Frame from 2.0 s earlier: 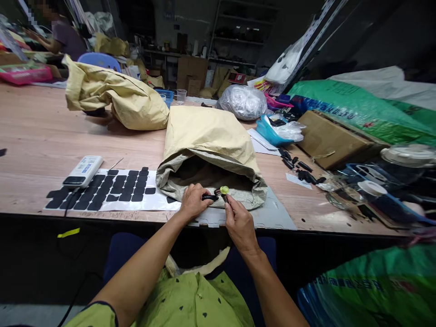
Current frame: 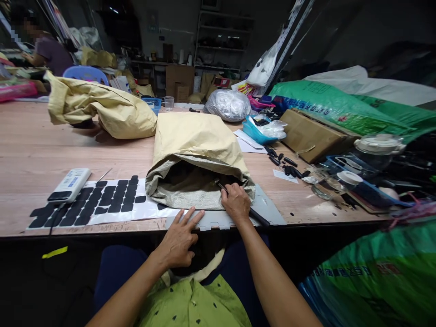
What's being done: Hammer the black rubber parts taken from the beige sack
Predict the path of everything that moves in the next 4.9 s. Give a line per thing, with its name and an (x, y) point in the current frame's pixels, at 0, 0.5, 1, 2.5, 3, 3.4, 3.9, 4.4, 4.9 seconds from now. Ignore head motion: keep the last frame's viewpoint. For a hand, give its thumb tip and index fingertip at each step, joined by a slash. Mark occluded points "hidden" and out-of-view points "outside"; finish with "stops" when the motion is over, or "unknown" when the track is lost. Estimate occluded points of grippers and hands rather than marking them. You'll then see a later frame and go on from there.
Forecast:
small hammer with yellow-green head and black handle: (240, 202) (240, 201) (240, 200) (218, 206) (215, 202) (238, 201) stops
black rubber part: hidden hidden hidden (202, 199) (202, 198) (202, 200) (203, 200) (195, 242) hidden
left hand: (191, 255)/(191, 248) (200, 222)/(194, 221) (177, 180)/(177, 172) (200, 202)/(202, 197) (201, 202)/(202, 197) (199, 204)/(202, 198) (201, 208)/(201, 201) (192, 248)/(194, 240) (176, 189)/(181, 185)
right hand: (224, 190)/(224, 190) (224, 189)/(224, 190) (224, 189)/(224, 191) (217, 203)/(212, 196) (214, 200)/(209, 192) (222, 189)/(222, 189) stops

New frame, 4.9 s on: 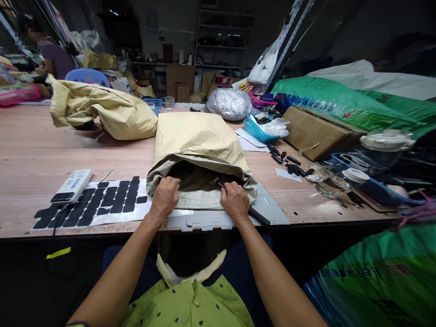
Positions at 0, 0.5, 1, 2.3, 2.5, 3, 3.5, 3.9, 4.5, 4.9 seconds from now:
small hammer with yellow-green head and black handle: (240, 201) (241, 203) (240, 201) (215, 200) (216, 200) (237, 204) stops
black rubber part: hidden hidden (200, 194) (200, 194) (201, 195) (201, 200) (195, 232) hidden hidden hidden
left hand: (178, 189)/(183, 185) (168, 184)/(172, 182) (203, 199)/(203, 194) (200, 198)/(203, 194) (200, 198)/(202, 193) (202, 203)/(201, 200) (196, 236)/(199, 231) (201, 244)/(199, 238) (168, 185)/(171, 184) (191, 188)/(192, 185)
right hand: (224, 189)/(223, 188) (224, 189)/(223, 187) (224, 190)/(223, 187) (213, 200)/(209, 193) (214, 198)/(210, 191) (222, 189)/(221, 187) stops

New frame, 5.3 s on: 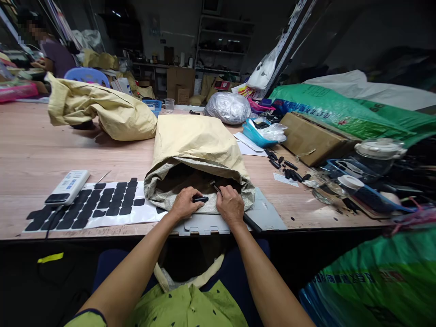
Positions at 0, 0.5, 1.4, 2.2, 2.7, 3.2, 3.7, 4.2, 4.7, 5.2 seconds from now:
small hammer with yellow-green head and black handle: (234, 208) (221, 205) (224, 196) (237, 212) (238, 212) (237, 212) (238, 213) (238, 212) (221, 205) (218, 204)
left hand: (202, 203)/(202, 198) (202, 203)/(203, 198) (201, 204)/(202, 198) (203, 202)/(202, 208) (203, 252)/(203, 239) (178, 182)/(178, 175) (187, 185)/(185, 181) (201, 202)/(200, 198) stops
right hand: (220, 193)/(218, 190) (219, 205)/(214, 197) (222, 196)/(219, 188) (223, 197)/(221, 190) (223, 197)/(221, 190) (222, 197)/(221, 190) (222, 196)/(221, 190) (223, 196)/(221, 189) (220, 204)/(216, 195) (215, 204)/(210, 196)

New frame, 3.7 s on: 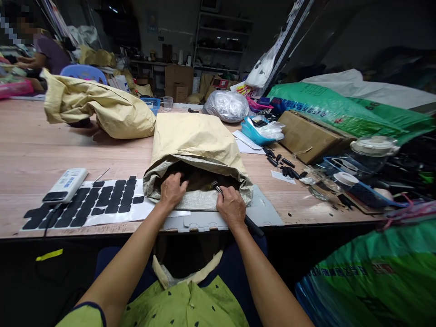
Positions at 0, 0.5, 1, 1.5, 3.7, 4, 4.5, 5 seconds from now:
small hammer with yellow-green head and black handle: (236, 210) (237, 209) (221, 202) (217, 201) (236, 206) (236, 206) (226, 194) (218, 204)
left hand: (186, 182)/(184, 179) (200, 199)/(199, 195) (201, 198)/(201, 195) (201, 199)/(200, 195) (175, 181)/(175, 177) (199, 198)/(201, 194) stops
right hand: (221, 194)/(220, 187) (221, 194)/(220, 187) (219, 201)/(215, 193) (215, 201)/(209, 193) (220, 192)/(219, 186) (220, 192)/(219, 186) (223, 193)/(220, 186) (216, 203)/(212, 197)

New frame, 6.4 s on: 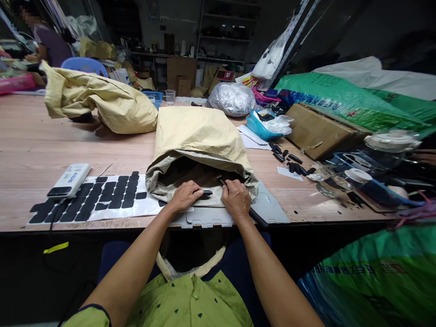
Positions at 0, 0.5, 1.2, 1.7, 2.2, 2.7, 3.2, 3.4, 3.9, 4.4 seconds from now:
small hammer with yellow-green head and black handle: (241, 202) (241, 201) (240, 202) (242, 202) (240, 201) (223, 192) (215, 194) (216, 192) (241, 200) (240, 202)
black rubber part: (205, 193) (204, 245) hidden hidden hidden hidden hidden hidden hidden hidden
black rubber part: hidden hidden hidden (200, 180) (200, 188) (203, 188) (202, 188) (203, 188) (204, 189) (206, 204)
left hand: (203, 191)/(203, 194) (202, 245)/(202, 242) (173, 176)/(173, 172) (197, 185)/(201, 177) (199, 192)/(199, 187) (203, 192)/(202, 187) (203, 191)/(200, 187) (203, 192)/(201, 187) (203, 193)/(202, 189) (204, 203)/(203, 206)
right hand: (226, 186)/(224, 183) (225, 186)/(224, 183) (225, 186)/(224, 183) (225, 186)/(224, 184) (225, 186)/(224, 183) (219, 191)/(214, 185) (212, 193)/(207, 187) (213, 191)/(208, 185) (225, 186)/(224, 184) (225, 186)/(224, 184)

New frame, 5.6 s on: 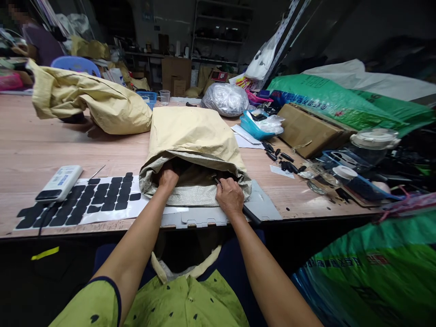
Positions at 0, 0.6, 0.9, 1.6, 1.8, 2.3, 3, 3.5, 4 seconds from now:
small hammer with yellow-green head and black handle: (235, 200) (235, 200) (226, 193) (214, 198) (213, 198) (225, 191) (236, 203) stops
black rubber part: hidden (198, 190) (198, 190) (197, 190) (197, 189) (199, 191) (200, 208) hidden hidden
left hand: (177, 169)/(173, 168) (197, 194)/(196, 190) (197, 193)/(196, 189) (197, 194)/(197, 189) (198, 194)/(198, 189) (197, 194)/(197, 189) (198, 213)/(200, 209) (193, 203)/(191, 197) unknown
right hand: (220, 186)/(219, 184) (220, 186)/(219, 184) (221, 186)/(219, 179) (214, 197)/(209, 190) (211, 196)/(206, 190) (220, 186)/(217, 180) stops

